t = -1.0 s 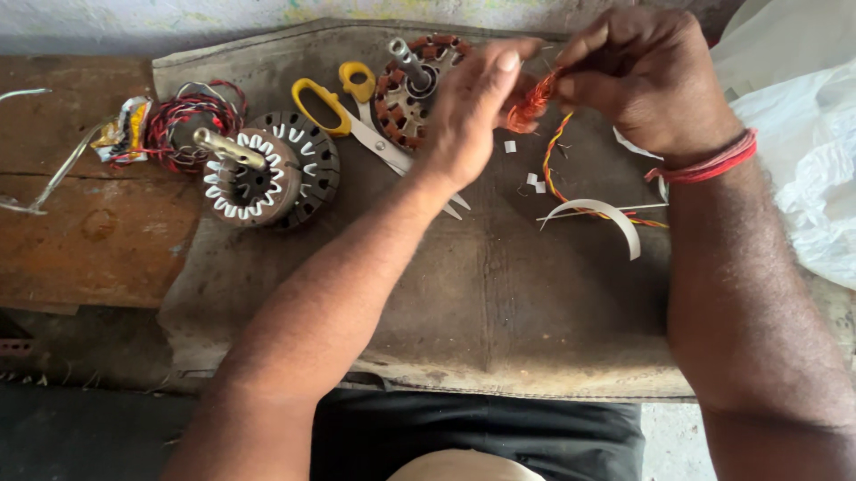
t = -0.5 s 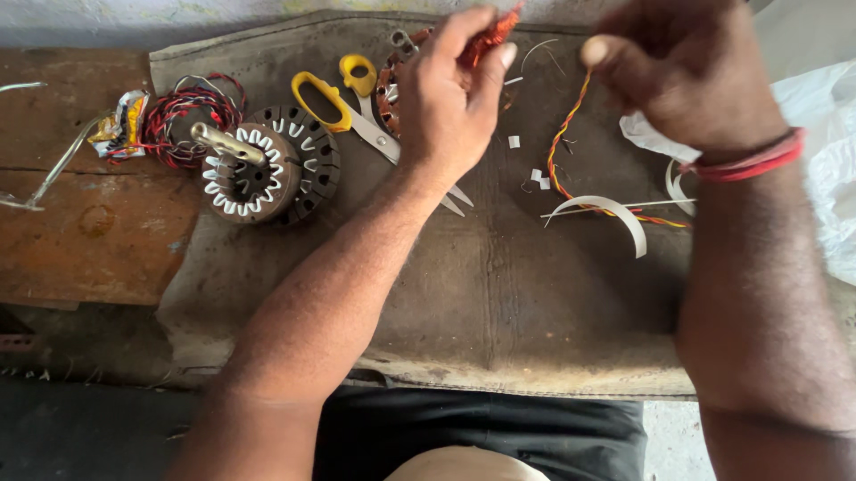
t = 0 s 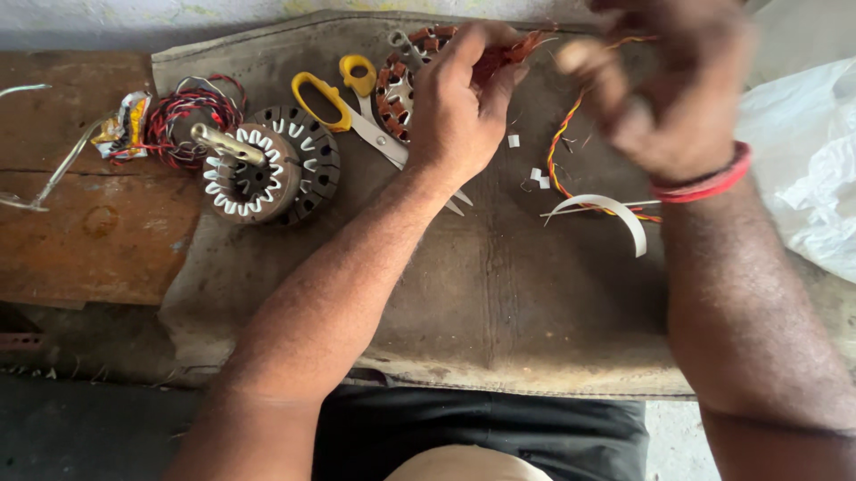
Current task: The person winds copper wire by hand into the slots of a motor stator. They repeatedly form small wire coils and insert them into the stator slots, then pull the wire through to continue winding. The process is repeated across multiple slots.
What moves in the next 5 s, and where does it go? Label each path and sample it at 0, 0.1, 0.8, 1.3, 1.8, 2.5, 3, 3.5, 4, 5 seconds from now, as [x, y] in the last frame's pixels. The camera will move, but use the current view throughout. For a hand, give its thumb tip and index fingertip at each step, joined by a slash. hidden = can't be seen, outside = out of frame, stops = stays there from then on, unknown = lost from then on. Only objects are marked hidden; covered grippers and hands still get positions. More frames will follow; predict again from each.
copper wire bundle: [503, 56] [510, 59] [544, 61] [549, 52] [562, 43] [531, 81] [527, 79] [503, 40] [495, 23] [528, 85]
left hand: [516, 67]/[510, 36] [513, 70]/[515, 33] [519, 65]/[529, 51] [527, 62]/[525, 32] [520, 60]/[517, 33] [496, 69]/[502, 52] [520, 76]/[513, 67] [501, 50]/[488, 40] [495, 43]/[473, 35] [521, 96]/[526, 89]
right hand: [577, 59]/[614, 3] [548, 71]/[576, 13] [557, 60]/[571, 76] [617, 26]/[596, 64] [547, 105]/[547, 54] [519, 140]/[506, 123] outside [615, 59]/[627, 29] [477, 149]/[468, 120] [557, 42]/[565, 64]

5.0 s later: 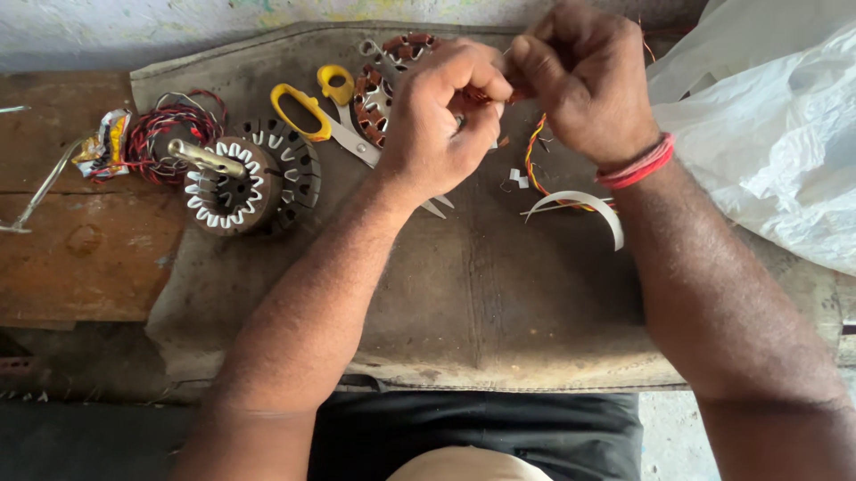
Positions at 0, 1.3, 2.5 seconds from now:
copper wire bundle: [498, 88] [460, 92] [471, 80]
left hand: [491, 99]/[495, 92] [473, 88]/[468, 83] [469, 80]/[473, 78]
right hand: [523, 45]/[533, 66] [512, 167]/[518, 162] [549, 116]/[554, 120]

